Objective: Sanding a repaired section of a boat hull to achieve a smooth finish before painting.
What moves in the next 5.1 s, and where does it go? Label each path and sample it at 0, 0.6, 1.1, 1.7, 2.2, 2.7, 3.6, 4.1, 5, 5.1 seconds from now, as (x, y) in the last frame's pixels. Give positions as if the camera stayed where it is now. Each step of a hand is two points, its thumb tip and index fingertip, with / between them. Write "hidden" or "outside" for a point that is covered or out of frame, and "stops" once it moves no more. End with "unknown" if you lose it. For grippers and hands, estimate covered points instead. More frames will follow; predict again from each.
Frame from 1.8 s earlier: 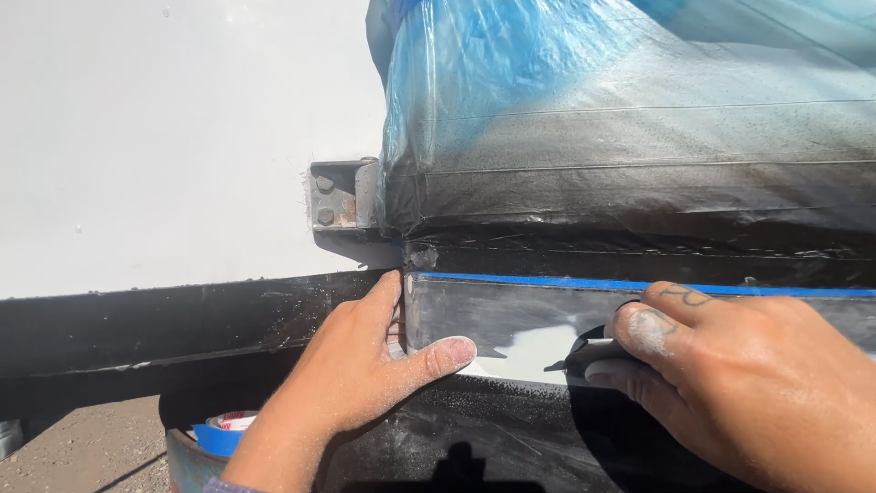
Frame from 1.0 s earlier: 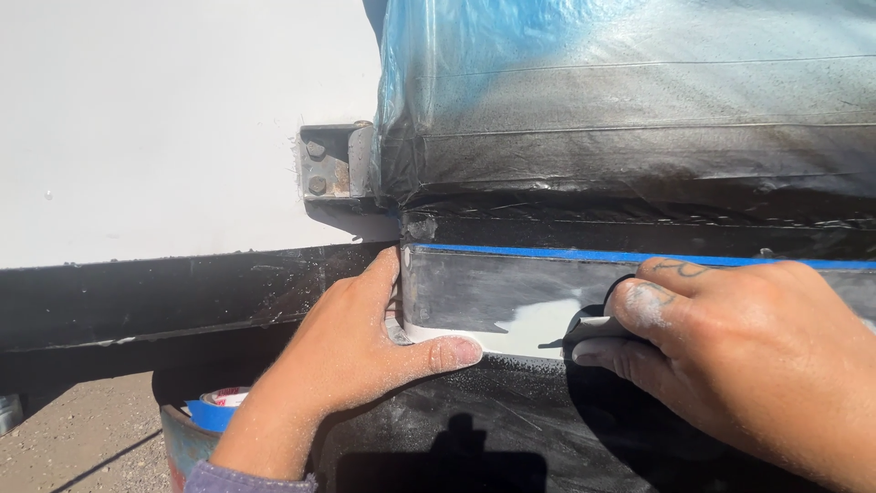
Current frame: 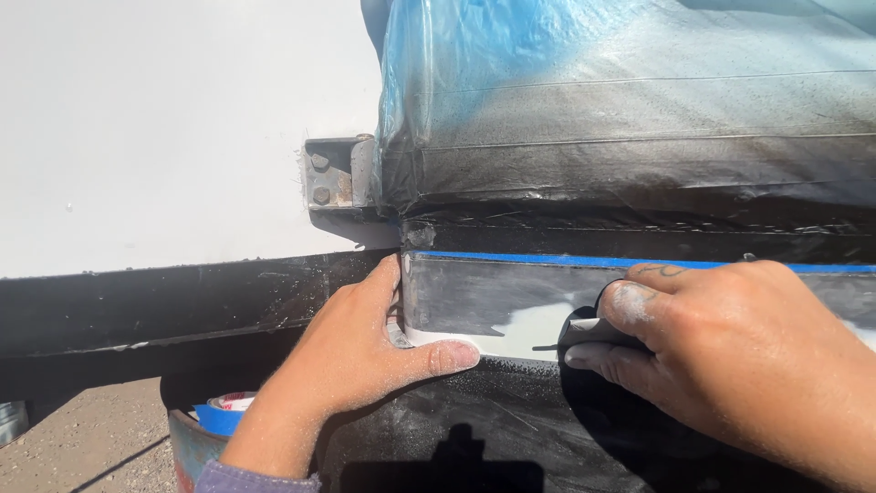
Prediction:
folded gray sandpaper: (591, 331) (581, 333) (605, 335) (521, 324) (534, 326) (491, 326) (512, 336) (522, 338) (494, 337) (532, 335)
left hand: (469, 356)/(429, 288) (464, 353)/(437, 278) (441, 327)/(429, 291) (440, 339)/(424, 291) (412, 302)/(418, 290) (410, 293)/(422, 308) (413, 296)/(407, 321) (410, 298)/(418, 303) (437, 359)/(431, 290) (438, 359)/(426, 298)
right hand: (585, 361)/(640, 340) (576, 358)/(627, 334) (593, 365)/(643, 336) (516, 355)/(570, 336) (524, 359)/(577, 327) (482, 355)/(537, 336) (505, 364)/(567, 348) (510, 366)/(563, 345) (491, 359)/(544, 343) (522, 359)/(583, 345)

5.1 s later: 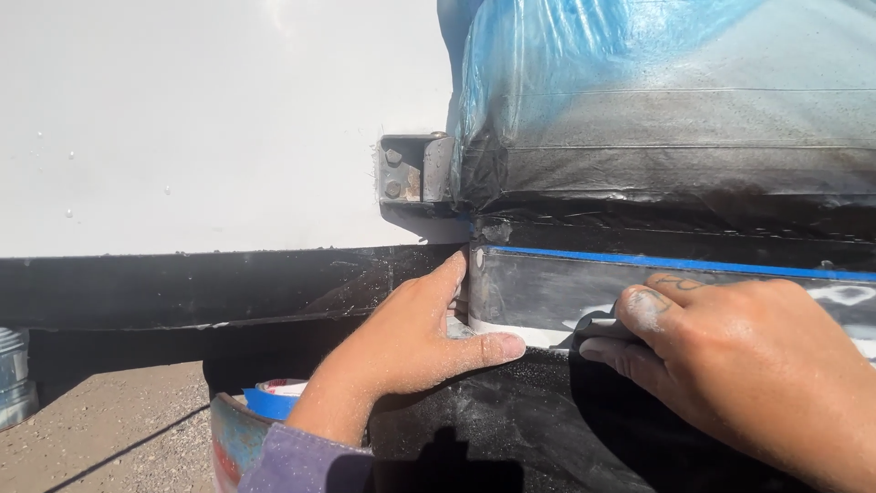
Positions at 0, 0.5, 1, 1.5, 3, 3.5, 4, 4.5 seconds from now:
folded gray sandpaper: (605, 329) (547, 325) (624, 330) (567, 316) hidden hidden outside (803, 330)
left hand: (520, 346)/(494, 288) (516, 345)/(492, 289) (507, 339)/(498, 278) (507, 314)/(499, 289) (558, 298)/(439, 236) (835, 437)/(822, 343) (588, 291)/(509, 237) (503, 275)/(455, 324)
right hand: (596, 352)/(659, 341) (556, 343)/(607, 329) (603, 355)/(661, 335) (572, 347)/(630, 333) unknown

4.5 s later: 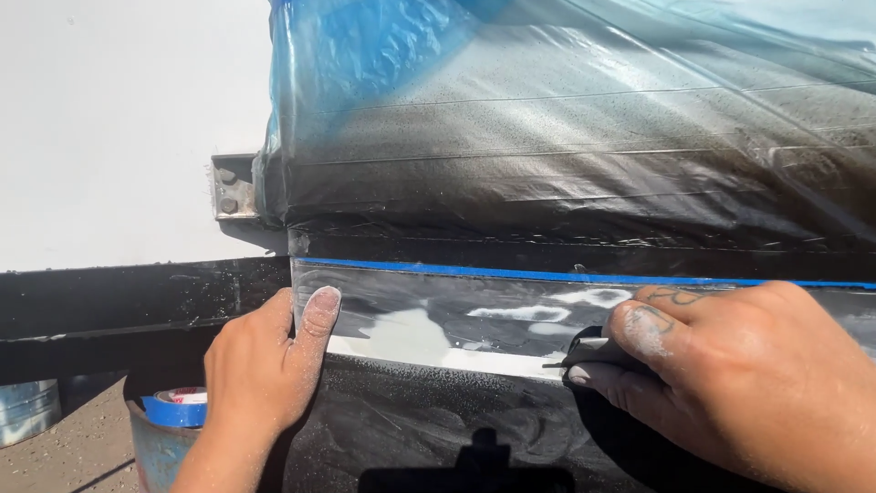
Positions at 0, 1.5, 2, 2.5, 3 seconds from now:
folded gray sandpaper: (597, 352) (591, 367) (579, 366) (626, 366) (559, 363)
right hand: (591, 380)/(641, 352) (586, 389)/(657, 376) (573, 381)/(639, 366) (595, 386)/(669, 373) (563, 385)/(628, 369)

